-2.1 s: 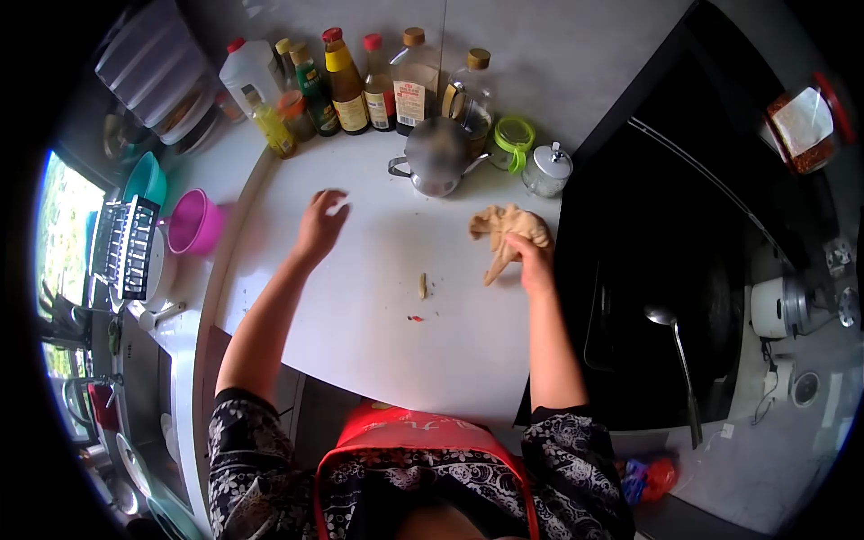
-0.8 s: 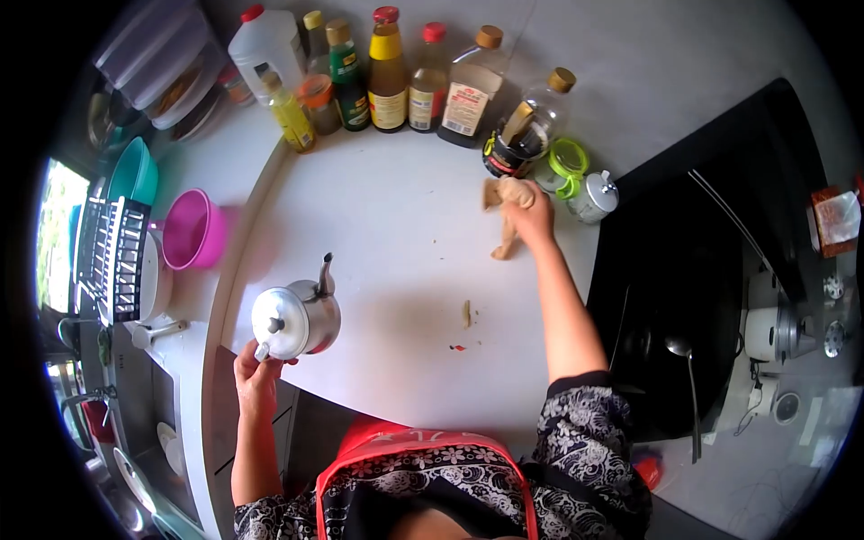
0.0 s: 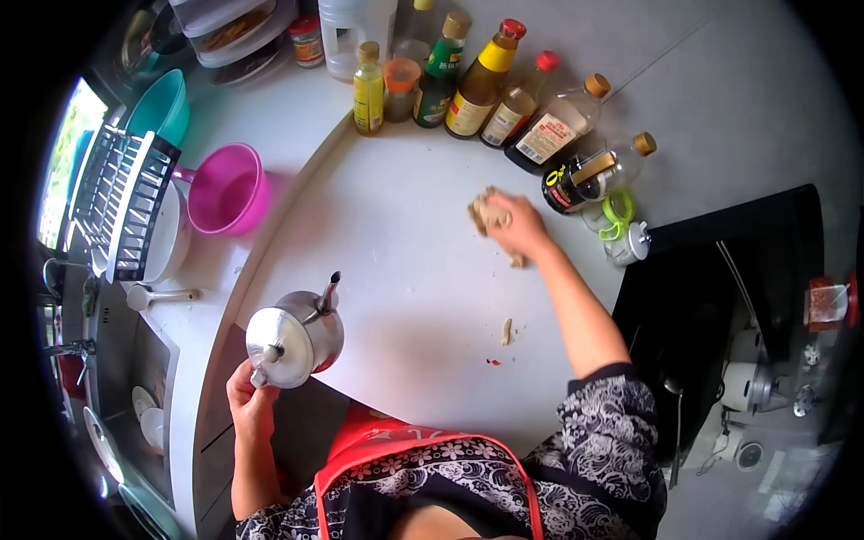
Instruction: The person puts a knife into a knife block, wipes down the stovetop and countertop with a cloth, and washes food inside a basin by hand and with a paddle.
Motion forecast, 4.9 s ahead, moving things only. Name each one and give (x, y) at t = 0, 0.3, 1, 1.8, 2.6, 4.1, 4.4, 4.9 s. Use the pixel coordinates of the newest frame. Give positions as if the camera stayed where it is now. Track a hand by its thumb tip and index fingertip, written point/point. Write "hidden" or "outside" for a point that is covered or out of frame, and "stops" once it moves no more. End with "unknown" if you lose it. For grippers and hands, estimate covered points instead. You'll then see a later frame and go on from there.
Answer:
beige cleaning cloth: (491, 216) (487, 184) (415, 147) (401, 185) (466, 233) (507, 169) (509, 207) (505, 177)
steel oil pot with spout: (296, 339) (295, 331) (277, 323) (275, 280) (411, 146) (403, 136) stops
clear vinegar bottle with gold cap and white label: (558, 127) (558, 127) (558, 127) (558, 127) (558, 127) (470, 90) (476, 85) (463, 91)
left hand: (274, 382)/(272, 356) (273, 375)/(272, 351) (260, 371)/(261, 350) (259, 328)/(261, 308) (375, 164)/(375, 151) (497, 97)/(460, 31) (505, 91)/(463, 14) (487, 106)/(449, 21)
right hand: (492, 224)/(491, 198) (489, 186)/(485, 164) (421, 152)/(413, 144) (400, 198)/(397, 184) (466, 239)/(463, 228) (506, 174)/(501, 163) (515, 206)/(499, 190) (507, 166)/(497, 151)

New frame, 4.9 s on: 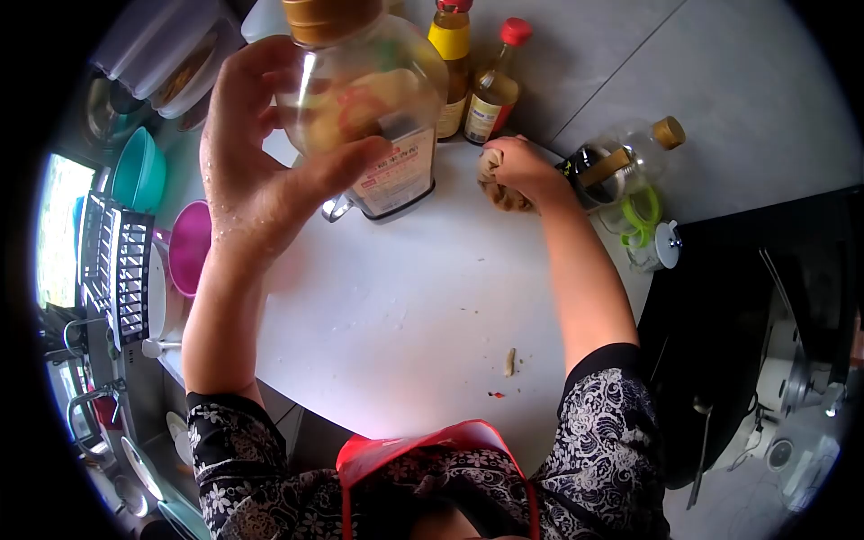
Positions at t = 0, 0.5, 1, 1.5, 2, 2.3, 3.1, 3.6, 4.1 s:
beige cleaning cloth: (499, 182) (503, 193) (499, 190) (499, 266) (497, 256) (472, 288) (419, 291) (389, 265) (363, 351)
steel oil pot with spout: (343, 201) (343, 201) (343, 201) (343, 201) (343, 201) (343, 201) (396, 176) (447, 175) (447, 175)
clear vinegar bottle with gold cap and white label: (374, 115) (353, 136) (358, 150) (453, 123) (550, 119) (561, 120) stops
left hand: (378, 148)/(303, 36) (333, 190)/(261, 78) (341, 208)/(271, 97) (459, 137)/(420, 47) (566, 126)/(554, 64) (570, 118)/(568, 49) (363, 194)/(366, 186) (261, 287)/(253, 261) (248, 417)/(245, 406)
right hand: (499, 168)/(486, 151) (511, 187)/(491, 172) (505, 181)/(482, 166) (509, 265)/(485, 252) (510, 257)/(502, 236) (490, 291)/(476, 281) (429, 298)/(417, 288) (403, 257)/(379, 246) (380, 348)/(354, 347)

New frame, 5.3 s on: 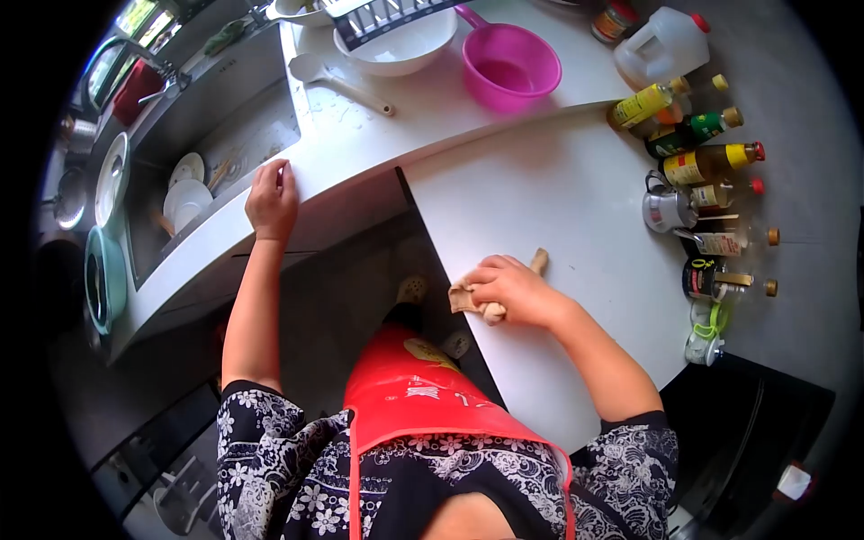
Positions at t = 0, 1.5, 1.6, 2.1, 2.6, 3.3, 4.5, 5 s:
beige cleaning cloth: (479, 300) (542, 318) (552, 259) (576, 312) (599, 269) (596, 249) (614, 345) (611, 382)
left hand: (286, 168)/(285, 164) (289, 168)/(288, 166) (289, 168)/(288, 166) (289, 166)/(286, 164) (288, 166)/(285, 163) (286, 165)/(282, 161) (493, 403)/(496, 414) (506, 407)/(508, 420)
right hand: (490, 307)/(477, 300) (557, 322)/(543, 311) (573, 267)/(551, 256) (575, 326)/(579, 306) (600, 286)/(603, 263) (607, 265)/(601, 246) (609, 360)/(616, 337) (611, 397)/(613, 380)

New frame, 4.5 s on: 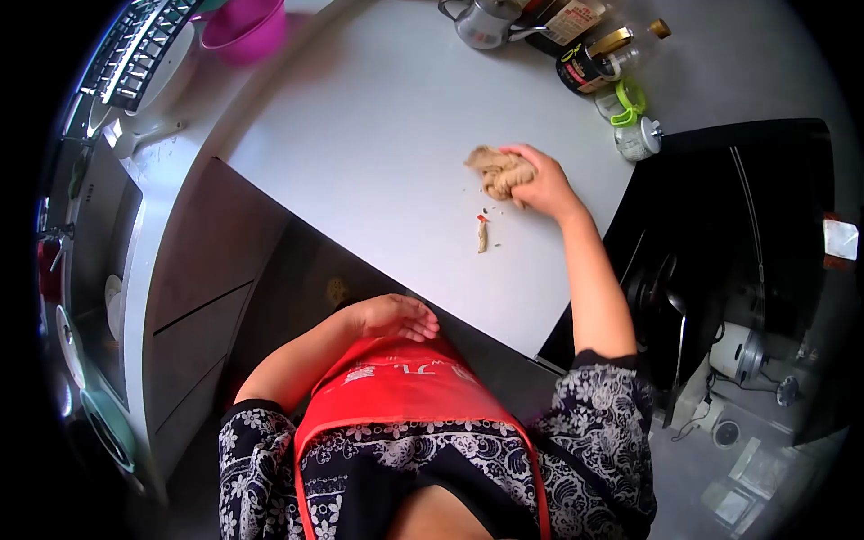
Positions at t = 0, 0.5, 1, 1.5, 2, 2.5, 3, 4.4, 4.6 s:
beige cleaning cloth: (501, 173) (532, 216) (488, 264) (489, 203) (477, 266) (390, 335) (145, 356) (87, 284) (86, 275)
left hand: (422, 310)/(433, 320) (442, 308)/(454, 321) (441, 304)/(452, 315) (432, 297)/(441, 308) (436, 301)/(447, 309) (392, 294)/(411, 305) (147, 303)/(156, 301) (80, 287)/(84, 265) (92, 285)/(80, 267)
right hand: (506, 191)/(497, 163) (544, 233)/(531, 212) (507, 277)/(495, 244) (504, 216)/(489, 186) (488, 285)/(476, 251) (398, 350)/(385, 322) (160, 362)/(131, 349) (91, 281)/(92, 245) (87, 303)/(82, 242)

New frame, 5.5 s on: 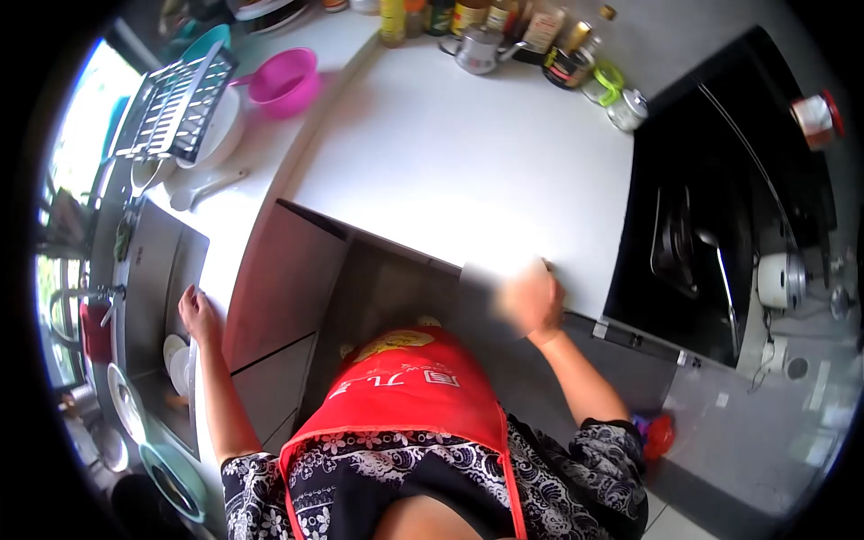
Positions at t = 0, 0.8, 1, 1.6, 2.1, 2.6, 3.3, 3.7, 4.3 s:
beige cleaning cloth: (510, 300) (348, 217) (484, 221) (395, 199) (501, 96) (369, 65) (304, 182) (362, 218) (338, 195)
right hand: (518, 297)/(513, 287) (344, 231)/(341, 219) (487, 226)/(485, 218) (403, 201)/(397, 189) (494, 105)/(507, 95) (369, 75)/(373, 67) (291, 217)/(289, 210) (369, 220)/(366, 214) (344, 200)/(343, 194)

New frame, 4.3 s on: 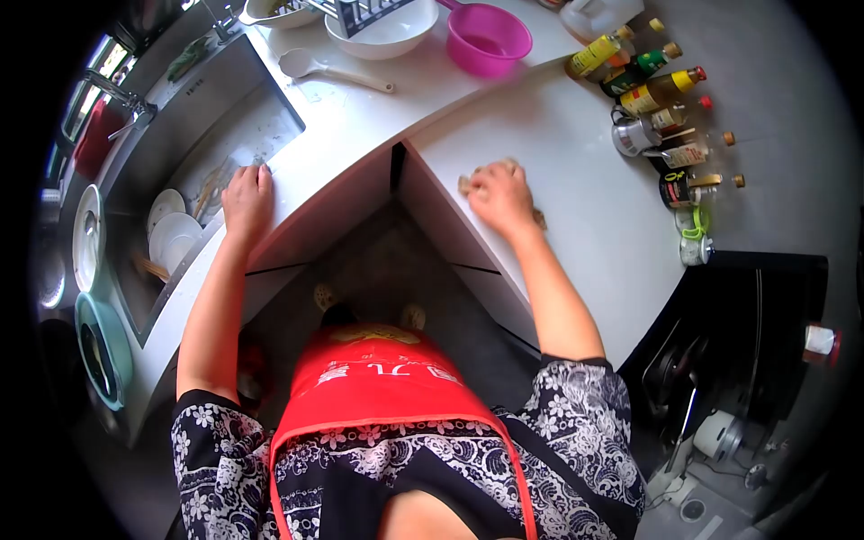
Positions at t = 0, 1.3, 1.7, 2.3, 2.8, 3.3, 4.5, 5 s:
beige cleaning cloth: (475, 182) hidden (483, 278) (337, 110) (147, 249) (124, 345) (118, 233) (94, 198)
left hand: (263, 168)/(259, 173) (497, 286)/(503, 300) (482, 284)/(495, 290) (166, 249)/(177, 242) (106, 300)/(110, 290) (98, 365)/(97, 354) (121, 262)/(129, 254) (122, 309)/(126, 296)
right hand: (479, 191)/(480, 185) (542, 332)/(540, 324) (469, 318)/(470, 309) (327, 116)/(331, 106) (151, 264)/(146, 244) (139, 378)/(134, 376) (109, 201)/(115, 209) (83, 164)/(86, 173)

